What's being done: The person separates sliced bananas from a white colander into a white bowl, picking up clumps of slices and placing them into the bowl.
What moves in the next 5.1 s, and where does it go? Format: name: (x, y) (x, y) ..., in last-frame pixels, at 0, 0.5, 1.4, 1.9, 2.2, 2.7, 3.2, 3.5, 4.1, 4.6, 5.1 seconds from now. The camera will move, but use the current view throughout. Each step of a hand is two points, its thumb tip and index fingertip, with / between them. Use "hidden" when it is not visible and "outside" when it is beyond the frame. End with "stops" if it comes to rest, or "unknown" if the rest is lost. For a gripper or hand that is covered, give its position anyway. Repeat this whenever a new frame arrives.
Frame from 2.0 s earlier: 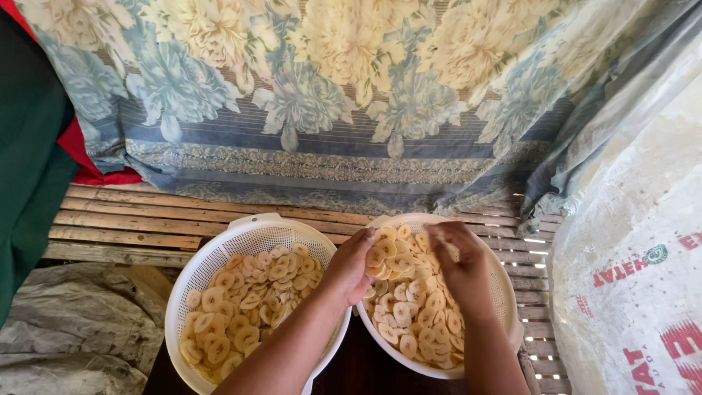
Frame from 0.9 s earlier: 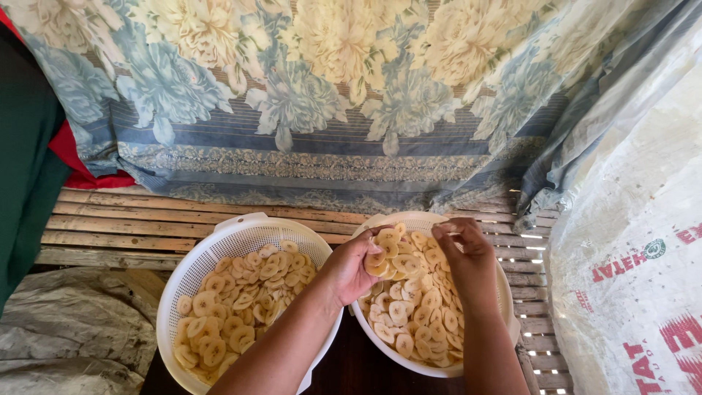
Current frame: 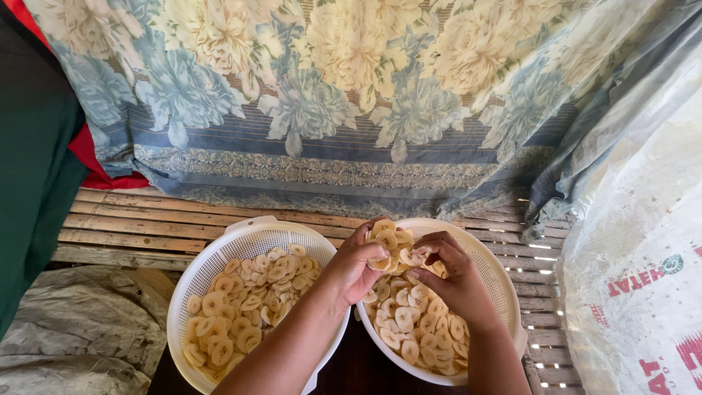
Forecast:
clump of banana slices: (392, 246) (393, 234) (390, 238) (392, 240) (390, 241) (393, 244) (397, 250) (396, 242) (406, 259) (408, 262) (416, 277)
left hand: (385, 253)/(389, 222) (387, 241)/(386, 211) (391, 251)/(385, 214) (396, 252)/(387, 215) (373, 227)/(390, 220) (372, 227)/(396, 222) (374, 230)/(397, 225) (365, 224)/(388, 217) (399, 242)/(415, 232) (411, 261)/(422, 237) (422, 279)/(430, 259)
right hand: (411, 274)/(414, 254) (461, 241)/(455, 240) (450, 236)/(439, 232) (424, 250)/(423, 241) (477, 229)/(462, 239) (399, 276)/(396, 248) (443, 236)/(447, 231) (412, 247)/(421, 225) (419, 245)/(422, 238) (456, 231)/(445, 237) (424, 252)/(422, 246)

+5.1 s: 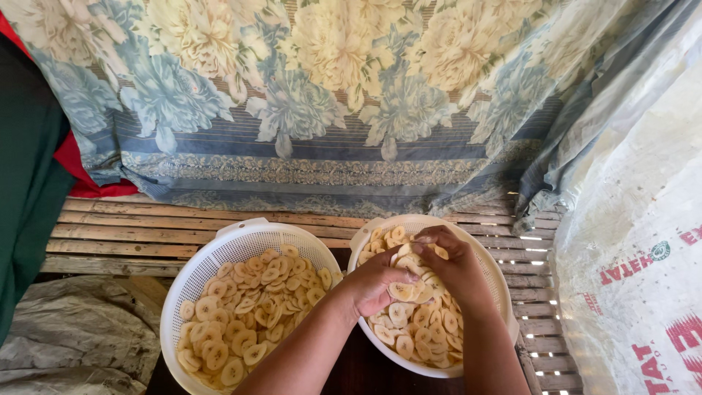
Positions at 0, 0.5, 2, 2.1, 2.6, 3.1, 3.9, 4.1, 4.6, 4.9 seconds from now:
clump of banana slices: (409, 272) (395, 255) (395, 258) (395, 256) (391, 248) (389, 248) (385, 243) (386, 244) (395, 255) (394, 248)
left hand: (415, 274)/(423, 254) (379, 227)/(403, 227) (396, 239)/(401, 234) (390, 235)/(398, 231) (389, 236)/(392, 226) (389, 236)/(394, 228) (380, 229)/(384, 224) (383, 230)/(386, 222) (394, 240)/(397, 231) (386, 234)/(391, 227)
right hand: (415, 248)/(413, 242) (425, 248)/(427, 238) (443, 226)/(439, 232) (443, 228)/(448, 224) (420, 245)/(419, 239) (425, 243)/(427, 238) (393, 267)/(386, 250) (400, 253)/(398, 245) (405, 244)/(409, 234) (437, 229)/(441, 229)

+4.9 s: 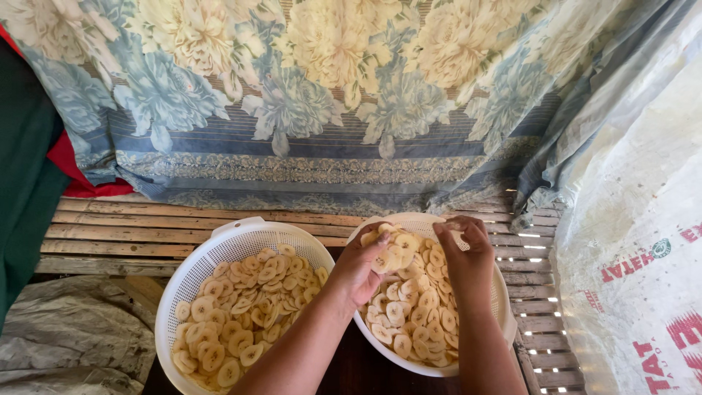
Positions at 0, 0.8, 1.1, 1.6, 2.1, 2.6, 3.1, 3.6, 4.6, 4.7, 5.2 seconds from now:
clump of banana slices: (394, 248) (381, 239) (387, 242) (386, 244) (385, 239) (387, 243) (381, 238) (384, 237) stops
left hand: (386, 233)/(391, 227) (375, 228)/(380, 220) (382, 230)/(387, 222) (382, 231)/(390, 223) (377, 227)/(382, 218) (382, 231)/(387, 222) (370, 223)/(380, 217) (368, 225)/(378, 218) (386, 236)/(384, 215) (383, 234)/(381, 214) (377, 229)/(379, 216)
right hand: (438, 228)/(441, 229) (437, 230)/(448, 235) (404, 247)/(403, 228) (406, 250)/(416, 238) (407, 250)/(409, 234) (405, 253)/(408, 244) (389, 269)/(389, 248) (434, 231)/(434, 228) (400, 251)/(404, 241) (404, 248)/(407, 244) (394, 262)/(399, 237)

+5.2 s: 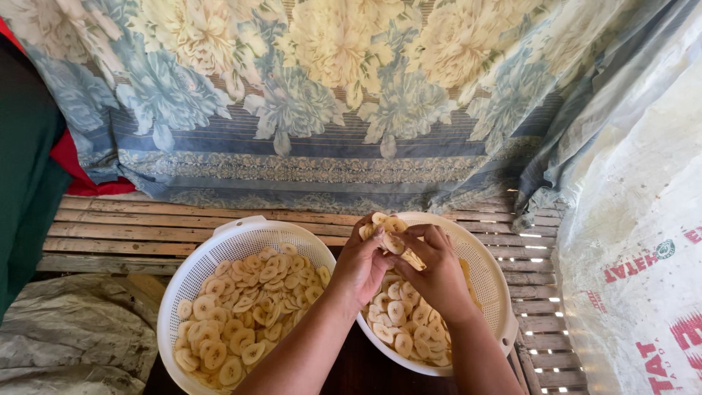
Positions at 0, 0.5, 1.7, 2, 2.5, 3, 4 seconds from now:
left hand: (377, 228)/(380, 215) (393, 235)/(395, 215) (394, 250)/(398, 221) (398, 255)/(402, 226) (394, 254)/(398, 226) (387, 240)/(389, 221) (395, 242)/(390, 225)
right hand: (394, 261)/(399, 236) (451, 223)/(450, 227) (403, 250)/(414, 230) (406, 254)/(417, 231) (406, 253)/(418, 233) (417, 245)/(421, 239) (420, 237)/(419, 221)

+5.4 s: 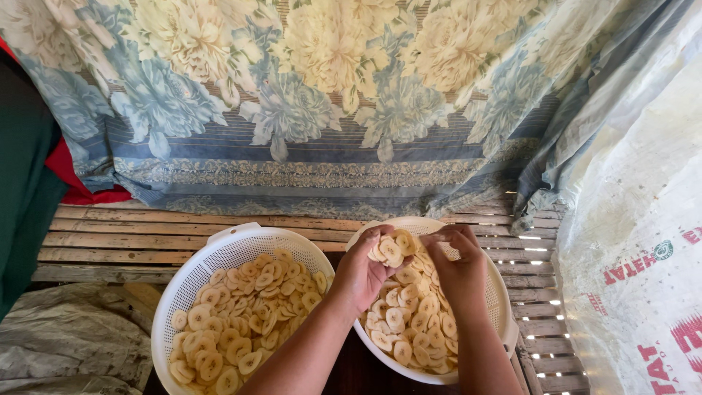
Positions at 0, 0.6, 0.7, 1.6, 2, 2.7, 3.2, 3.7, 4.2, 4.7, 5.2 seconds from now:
left hand: (375, 236)/(391, 232) (385, 244)/(396, 225) (390, 246)/(397, 227) (396, 248)/(399, 232) (392, 243)/(393, 232) (393, 244)/(392, 235) (395, 243)/(398, 239) (394, 247)/(395, 236) (391, 243)/(394, 236) (393, 241)/(402, 237) (378, 233)/(397, 224)
right hand: (426, 240)/(429, 235) (412, 246)/(413, 239) (421, 239)/(419, 236) (416, 244)/(421, 240) (442, 235)/(444, 232) (421, 242)/(421, 233) (405, 254)/(407, 234) (449, 230)/(440, 233) (430, 243)/(427, 247) (417, 246)/(422, 232) (395, 268)/(397, 248)

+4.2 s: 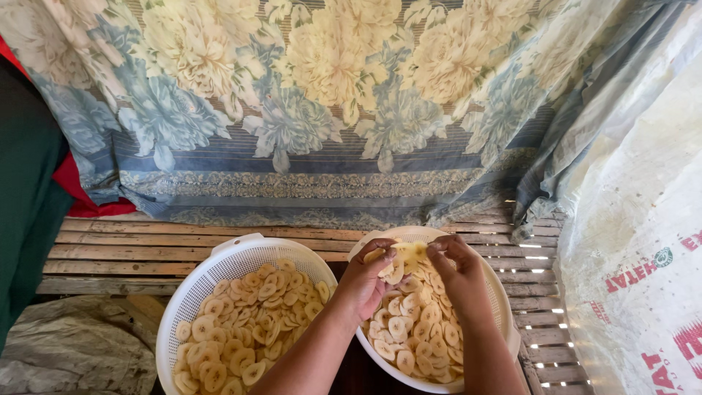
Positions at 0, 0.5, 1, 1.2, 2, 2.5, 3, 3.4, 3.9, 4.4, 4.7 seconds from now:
clump of banana slices: (394, 262) (400, 265) (391, 256) (392, 259) (392, 261) (397, 264) (393, 254) (395, 259) (399, 259) (389, 249) (391, 253)
left hand: (392, 252)/(395, 245) (393, 250)/(402, 246) (379, 243)/(397, 233) (383, 248)/(401, 235) (382, 249)/(401, 238) (387, 246)/(407, 235) (362, 236)/(389, 227) (375, 245)/(399, 232) (384, 249)/(395, 227) (378, 249)/(385, 224) (384, 257)/(390, 227)
right hand: (430, 251)/(427, 255) (417, 254)/(421, 240) (396, 277)/(398, 257) (401, 268)/(397, 255) (399, 274)/(410, 263) (404, 267)/(408, 249) (417, 254)/(421, 251) (401, 270)/(400, 249) (411, 255)/(407, 247) (400, 273)/(398, 252) (408, 263)/(403, 253)

